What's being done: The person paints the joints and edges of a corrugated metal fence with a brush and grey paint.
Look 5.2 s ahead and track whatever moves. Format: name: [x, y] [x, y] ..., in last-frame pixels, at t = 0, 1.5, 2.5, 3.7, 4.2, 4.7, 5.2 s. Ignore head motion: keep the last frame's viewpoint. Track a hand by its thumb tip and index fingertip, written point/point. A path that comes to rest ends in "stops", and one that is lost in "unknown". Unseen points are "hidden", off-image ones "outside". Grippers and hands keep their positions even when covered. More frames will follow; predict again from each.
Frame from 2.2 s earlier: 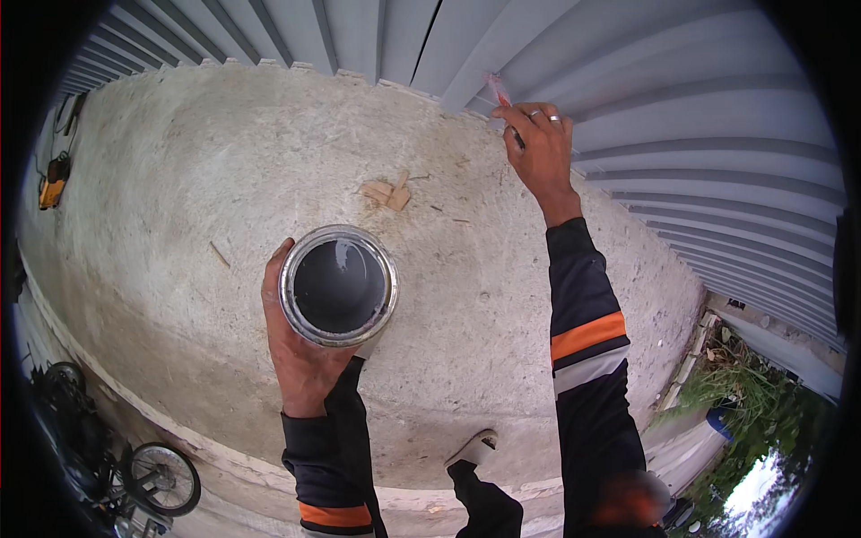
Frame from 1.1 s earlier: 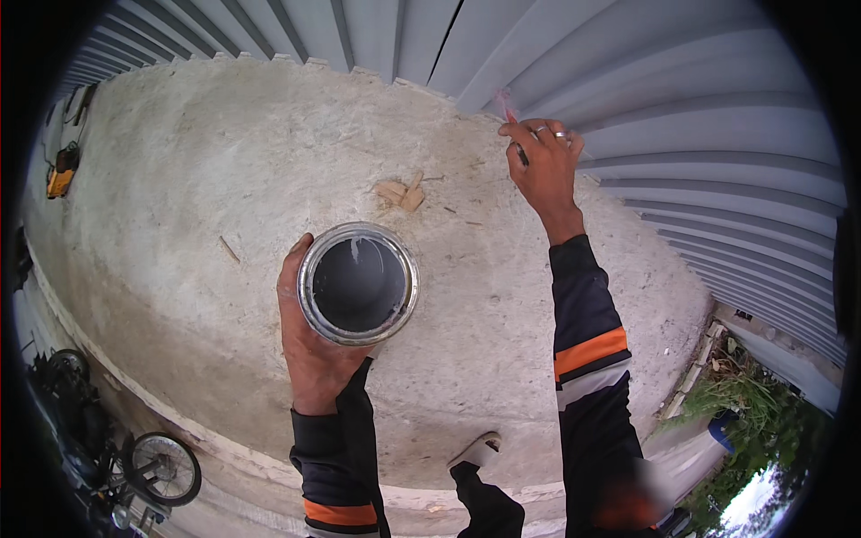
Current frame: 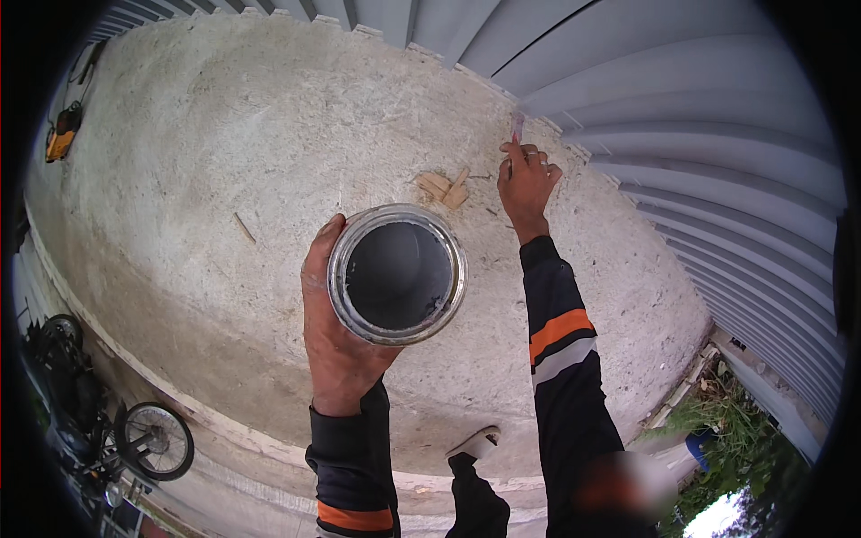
open can of grey paint: [397, 274] [407, 282] [416, 292] [402, 275] [440, 370] [414, 510] outside
paintbrush with red handle: [515, 143] [529, 134] [544, 128] [560, 217] [558, 463] outside hidden
left hand: [435, 319]/[342, 225] [443, 334]/[348, 230] [452, 342]/[358, 237] [441, 322]/[357, 225] [451, 401]/[420, 315] [422, 519]/[391, 488] outside
right hand: [513, 160]/[508, 143] [527, 149]/[523, 133] [541, 144]/[537, 127] [544, 245]/[546, 223] [553, 493]/[561, 468] outside unknown

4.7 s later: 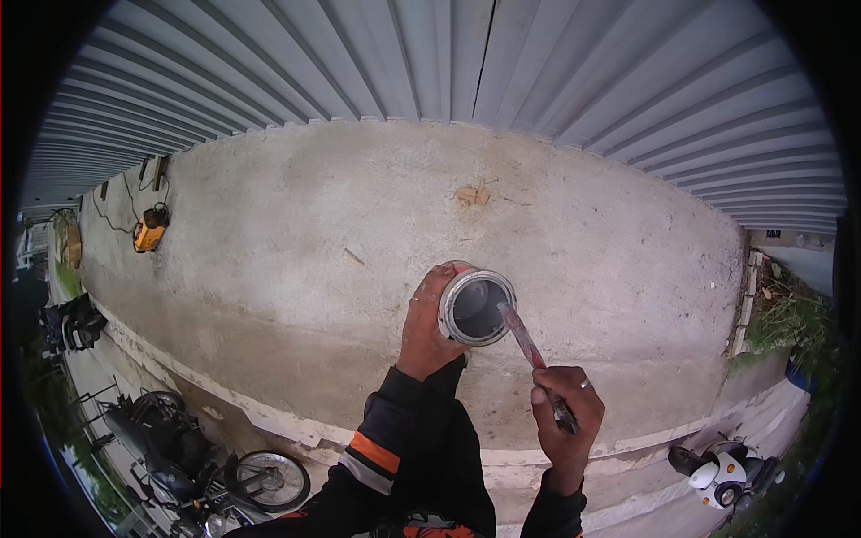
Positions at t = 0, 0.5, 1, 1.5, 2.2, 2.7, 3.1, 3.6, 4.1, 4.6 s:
open can of grey paint: [475, 304] [415, 298] [328, 226] [304, 204] [313, 215] [310, 233] [312, 231] [304, 218] [302, 209] [303, 203]
paintbrush with red handle: [535, 360] [437, 353] [312, 245] [294, 214] [310, 215] [309, 245] [314, 242] [313, 233] [313, 227] [319, 223]
left hand: [489, 334]/[453, 265] [425, 325]/[380, 256] [343, 256]/[310, 195] [319, 228]/[281, 182] [325, 236]/[293, 195] [326, 253]/[291, 212] [329, 250]/[289, 213] [323, 236]/[286, 201] [319, 228]/[283, 191] [319, 220]/[285, 186]
right hand: [531, 389]/[538, 371] [450, 385]/[442, 350] [316, 271]/[308, 240] [302, 229]/[289, 211] [313, 231]/[308, 213] [312, 272]/[305, 247] [326, 265]/[309, 244] [322, 254]/[309, 236] [321, 250]/[308, 229] [322, 246]/[310, 228]

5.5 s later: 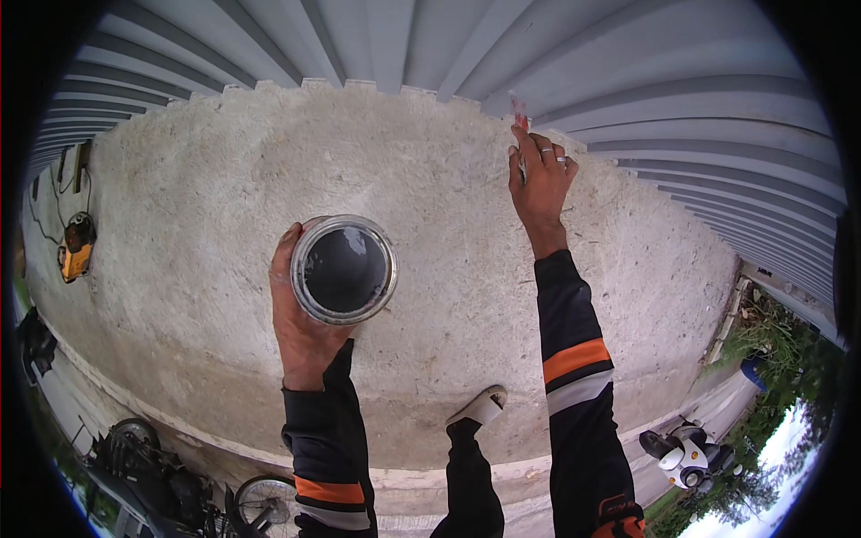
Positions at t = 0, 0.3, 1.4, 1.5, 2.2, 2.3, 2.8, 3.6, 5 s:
paintbrush with red handle: [522, 130] [512, 143] [522, 122] [518, 141] [506, 105] [506, 111] [518, 93] [537, 78] [553, 77]
right hand: [513, 151]/[513, 128] [505, 159]/[507, 136] [512, 146]/[514, 121] [509, 162]/[512, 137] [506, 128]/[503, 103] [503, 124]/[499, 100] [514, 113]/[509, 90] [533, 93]/[531, 71] [541, 86]/[544, 72]

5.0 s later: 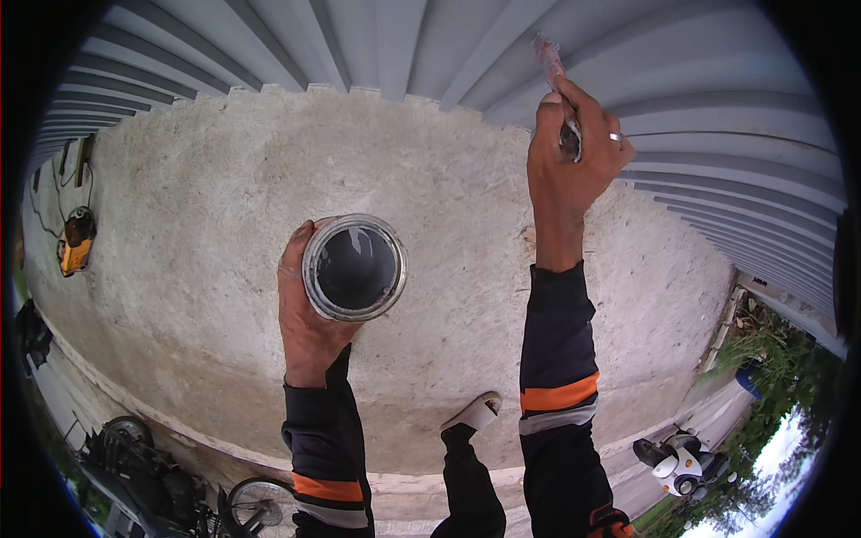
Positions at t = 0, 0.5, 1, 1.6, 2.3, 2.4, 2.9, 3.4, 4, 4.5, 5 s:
open can of grey paint: [354, 268] [355, 266] [356, 263] [355, 262] [365, 260] [359, 261] [352, 257] [349, 256] [359, 253] [341, 246] [314, 234]
paintbrush with red handle: [558, 91] [551, 102] [568, 80] [522, 101] [520, 104] [524, 97] [522, 91] [522, 89] [524, 105] [529, 156] [542, 215]
left hand: [385, 303]/[315, 227] [384, 302]/[317, 227] [384, 300]/[318, 225] [384, 298]/[317, 223] [394, 300]/[321, 218] [390, 299]/[319, 219] [381, 295]/[314, 217] [375, 292]/[307, 216] [378, 293]/[313, 210] [372, 284]/[305, 205] [339, 273]/[276, 189]
right hand: [546, 100]/[549, 86] [548, 101]/[548, 87] [554, 89]/[556, 74] [511, 107]/[515, 95] [511, 111]/[514, 96] [518, 104]/[520, 89] [515, 101]/[519, 87] [511, 97]/[517, 82] [520, 108]/[523, 97] [525, 165]/[534, 145] [529, 231]/[541, 208]

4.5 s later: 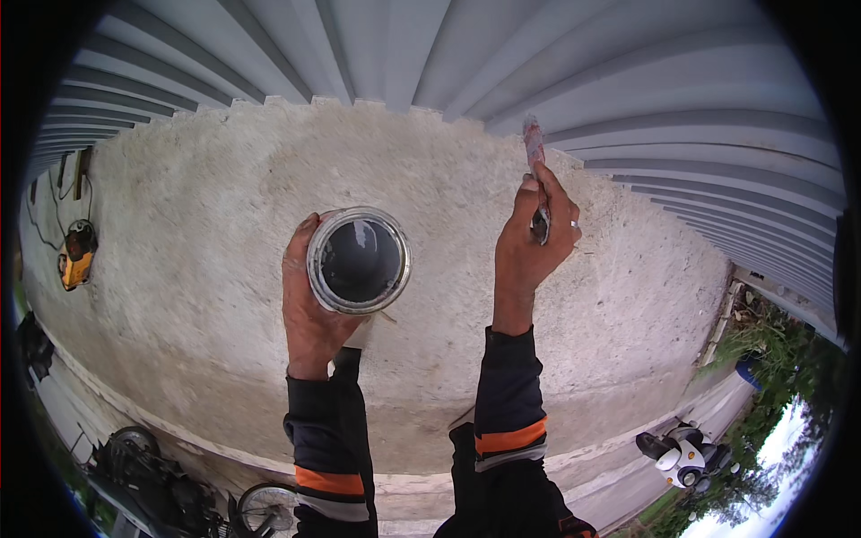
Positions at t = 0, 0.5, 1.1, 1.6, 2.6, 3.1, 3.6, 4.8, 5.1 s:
open can of grey paint: [358, 260] [331, 249] [234, 419] [174, 493] hidden hidden hidden hidden hidden
paintbrush with red handle: [537, 175] [551, 233] [359, 472] outside hidden hidden hidden hidden hidden
left hand: [388, 295]/[322, 220] [355, 286]/[293, 204] [262, 443]/[194, 383] [199, 508]/[134, 466] unknown
right hand: [533, 183]/[542, 165] [539, 247]/[550, 226] [364, 494]/[372, 467] outside unknown

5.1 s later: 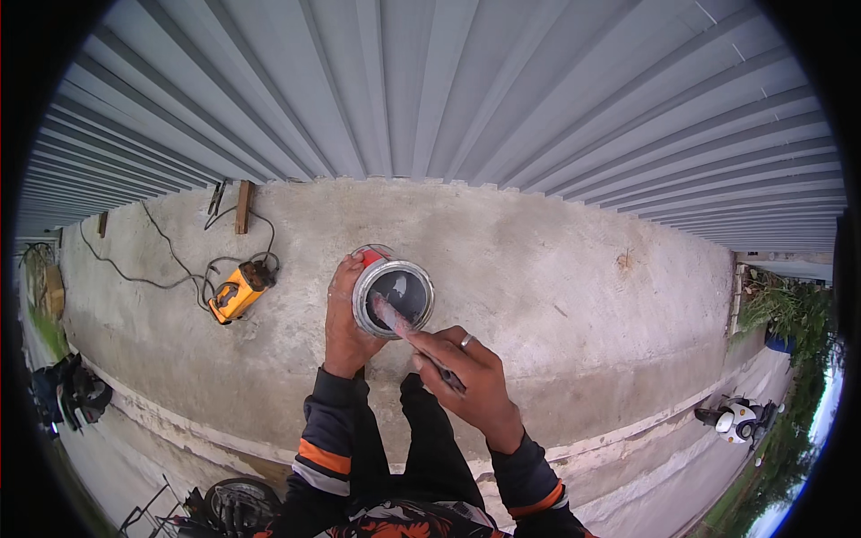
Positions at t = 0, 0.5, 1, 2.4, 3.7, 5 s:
open can of grey paint: [390, 293] [352, 270] [343, 272] [317, 260] [328, 251] [325, 250]
paintbrush with red handle: [414, 340] [362, 307] [358, 291] [429, 205] stops
left hand: [407, 320]/[360, 259] [366, 297]/[336, 246] [358, 290]/[328, 246] [333, 282]/[297, 249] [343, 271]/[315, 237] [341, 270]/[311, 233]
right hand: [418, 364]/[410, 343] [369, 328]/[368, 308] [362, 309]/[363, 292] [427, 210]/[431, 201] [429, 201]/[432, 191] [423, 202]/[426, 194]

